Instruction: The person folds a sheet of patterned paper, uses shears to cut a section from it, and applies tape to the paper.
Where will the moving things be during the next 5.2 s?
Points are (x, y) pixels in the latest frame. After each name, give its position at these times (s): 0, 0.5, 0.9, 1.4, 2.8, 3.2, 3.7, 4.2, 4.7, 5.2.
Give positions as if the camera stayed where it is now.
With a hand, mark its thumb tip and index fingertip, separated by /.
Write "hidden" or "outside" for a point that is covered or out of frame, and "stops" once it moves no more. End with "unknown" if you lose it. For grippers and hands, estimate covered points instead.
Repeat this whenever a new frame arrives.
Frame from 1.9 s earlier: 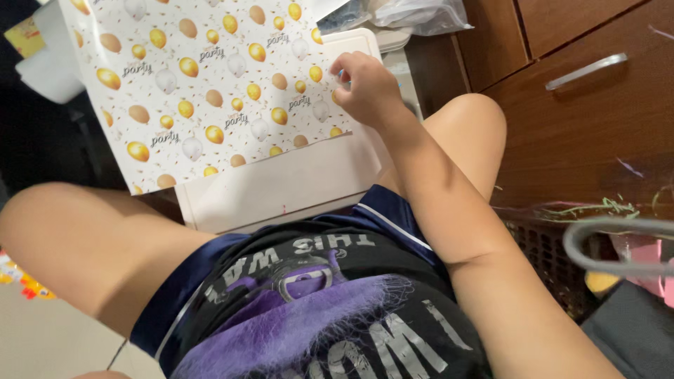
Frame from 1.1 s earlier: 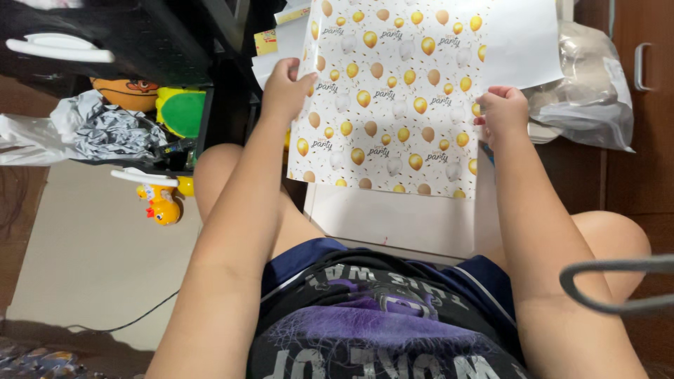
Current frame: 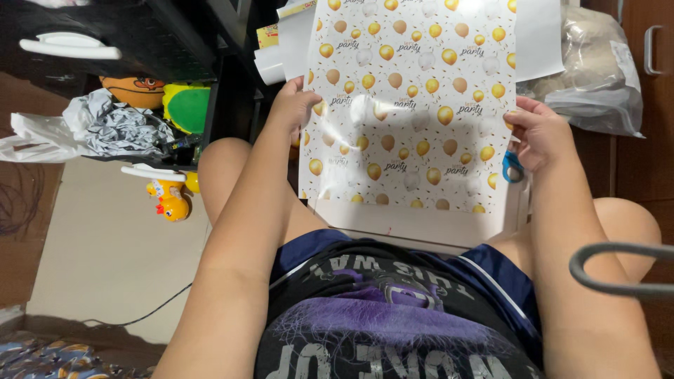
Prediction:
balloon-patterned wrapping paper sheet: (411, 103) (411, 104) (406, 107) (404, 106) (414, 112) (423, 113) (413, 117) (417, 105) (458, 91) (381, 113)
left hand: (317, 96)/(315, 77) (309, 90)/(300, 58) (315, 86)/(289, 66) (316, 89)/(293, 71) (312, 91)/(314, 83) (323, 90)/(322, 80) (315, 95)/(307, 82) (304, 74)/(305, 60) (352, 122)/(345, 108) (356, 115)/(356, 99)
right hand: (510, 116)/(513, 102) (511, 131)/(514, 114) (506, 127)/(510, 114) (505, 123)/(513, 111) (523, 114)/(509, 106) (519, 116)/(515, 102) (516, 117)/(510, 108) (516, 131)/(516, 105) (560, 34)/outside (369, 208)/(368, 207)

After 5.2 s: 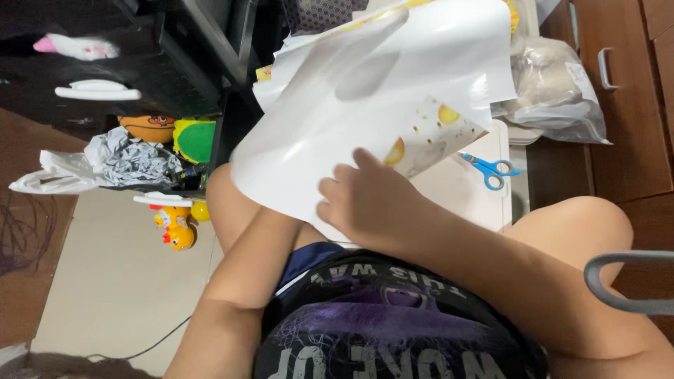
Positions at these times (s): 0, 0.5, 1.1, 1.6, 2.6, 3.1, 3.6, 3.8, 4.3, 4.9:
balloon-patterned wrapping paper sheet: (353, 132) (359, 157) (386, 164) (399, 161) (396, 162) (395, 159) (405, 158) stops
left hand: (334, 135)/(334, 121) (248, 137)/(262, 123) (368, 212)/(357, 160) (350, 200)/(339, 157) (344, 202)/(339, 161) (346, 195)/(323, 147) (348, 191)/(320, 149) (347, 191)/(324, 152) (343, 191)/(316, 150) (358, 181)/(340, 144)
right hand: (339, 217)/(339, 216) (384, 231)/(382, 227) (393, 224)/(400, 219) (383, 220)/(381, 210) (415, 171)/(421, 166) (426, 160)/(432, 157) (424, 157)/(430, 155) (419, 156)/(427, 156) (429, 153)/(433, 147) (429, 151)/(433, 147)

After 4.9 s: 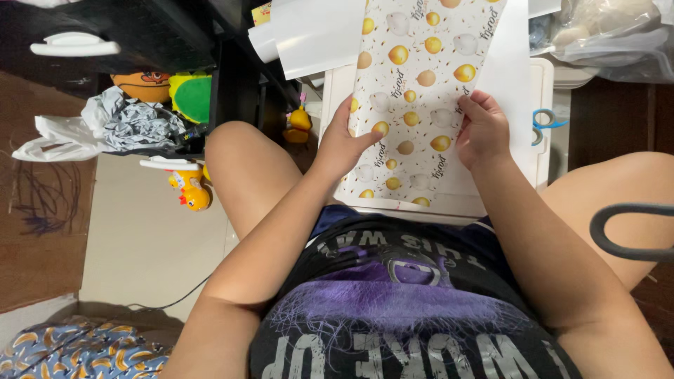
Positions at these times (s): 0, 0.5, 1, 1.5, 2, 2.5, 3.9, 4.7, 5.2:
balloon-patterned wrapping paper sheet: (437, 100) (517, 106) (504, 119) (499, 116) (438, 103) (414, 116) (412, 101) (435, 90) (417, 91)
left hand: (384, 133)/(363, 92) (405, 164)/(447, 147) (399, 183)/(437, 170) (387, 172)/(419, 160) (296, 66)/(307, 54) (316, 67)/(330, 58) (334, 101)/(319, 68) (350, 115)/(359, 93) (341, 108)/(320, 82)
right hand: (464, 97)/(469, 91) (498, 72)/(499, 68) (531, 79)/(524, 71) (522, 86)/(507, 77) (512, 83)/(488, 74) (459, 130)/(433, 124) (514, 95)/(513, 92) (562, 61)/(535, 53) (501, 104)/(504, 91)

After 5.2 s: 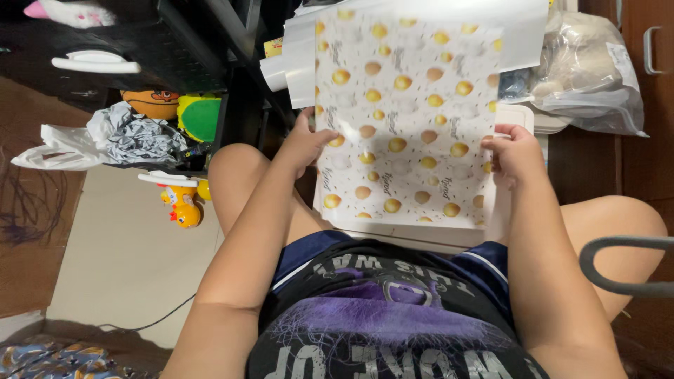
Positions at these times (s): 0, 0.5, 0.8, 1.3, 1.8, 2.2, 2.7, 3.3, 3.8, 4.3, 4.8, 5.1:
balloon-patterned wrapping paper sheet: (408, 121) (403, 125) (414, 95) (432, 115) (408, 128) (411, 137) (415, 126) (394, 131) (401, 131) (411, 128) (425, 138) (430, 138)
left hand: (336, 133)/(317, 108) (337, 131)/(334, 108) (335, 112)/(332, 82) (315, 105)/(339, 93) (362, 177)/(369, 140) (336, 235)/(370, 187) (312, 166)/(326, 133) (245, 158)/(267, 144) (288, 168)/(298, 157) (320, 176)/(323, 151) (373, 249)/(380, 201) (377, 211)/(379, 175)
right hand: (484, 137)/(487, 125) (484, 139)/(482, 125) (490, 120)/(497, 106) (551, 91)/(526, 88) (490, 166)/(496, 145) (497, 167)/(510, 135) (403, 172)/(415, 131) (463, 131)/(495, 116) (354, 147)/(353, 106) (347, 146)/(350, 109) (469, 130)/(454, 131) (437, 144)/(443, 133)

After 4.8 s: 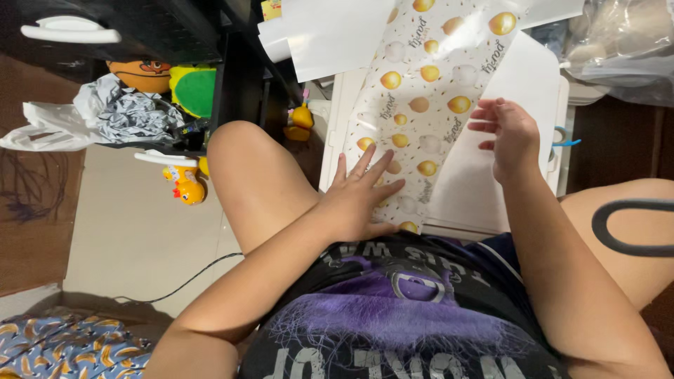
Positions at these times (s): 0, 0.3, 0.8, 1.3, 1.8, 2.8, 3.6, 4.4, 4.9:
balloon-patterned wrapping paper sheet: (453, 116) (457, 116) (460, 113) (468, 115) (458, 118) (465, 111) (467, 106) (476, 105) (480, 113)
left hand: (395, 233)/(403, 184) (399, 194)/(401, 156) (394, 119)/(381, 94) (360, 98)/(382, 109) (365, 104)/(398, 113) (381, 115)/(373, 108) (382, 111)/(352, 83) (412, 108)/(409, 70) (420, 128)/(418, 89)
right hand: (501, 107)/(483, 108) (463, 122)/(471, 110) (463, 102)/(468, 81) (487, 85)/(438, 79) (446, 118)/(412, 116) (441, 116)/(464, 93) (433, 123)/(426, 113) (435, 128)/(429, 112) (432, 126)/(432, 106)

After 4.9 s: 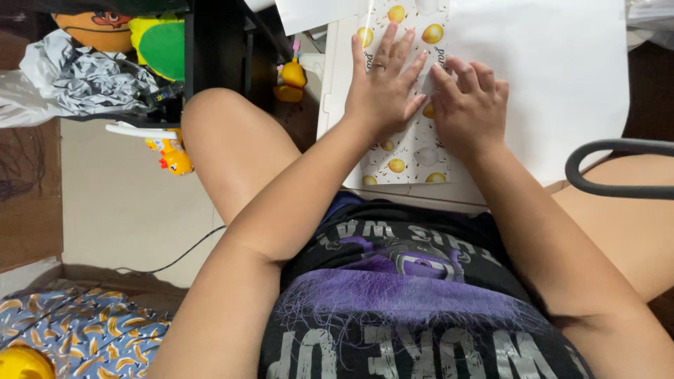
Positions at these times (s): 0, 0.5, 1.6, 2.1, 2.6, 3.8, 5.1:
balloon-patterned wrapping paper sheet: (490, 79) (489, 84) (476, 75) (477, 65) (480, 57) (481, 62) (487, 58)
left hand: (423, 98)/(422, 54) (423, 101)/(422, 52) (404, 75)/(384, 19) (404, 62)/(370, 11) (394, 49)/(363, 7) (381, 36)/(379, 8) (400, 58)/(378, 17)
right hand: (436, 95)/(437, 73) (410, 130)/(438, 68) (417, 143)/(426, 77) (413, 121)/(433, 87) (393, 141)/(382, 113) (407, 185)/(398, 153) (408, 195)/(399, 171)

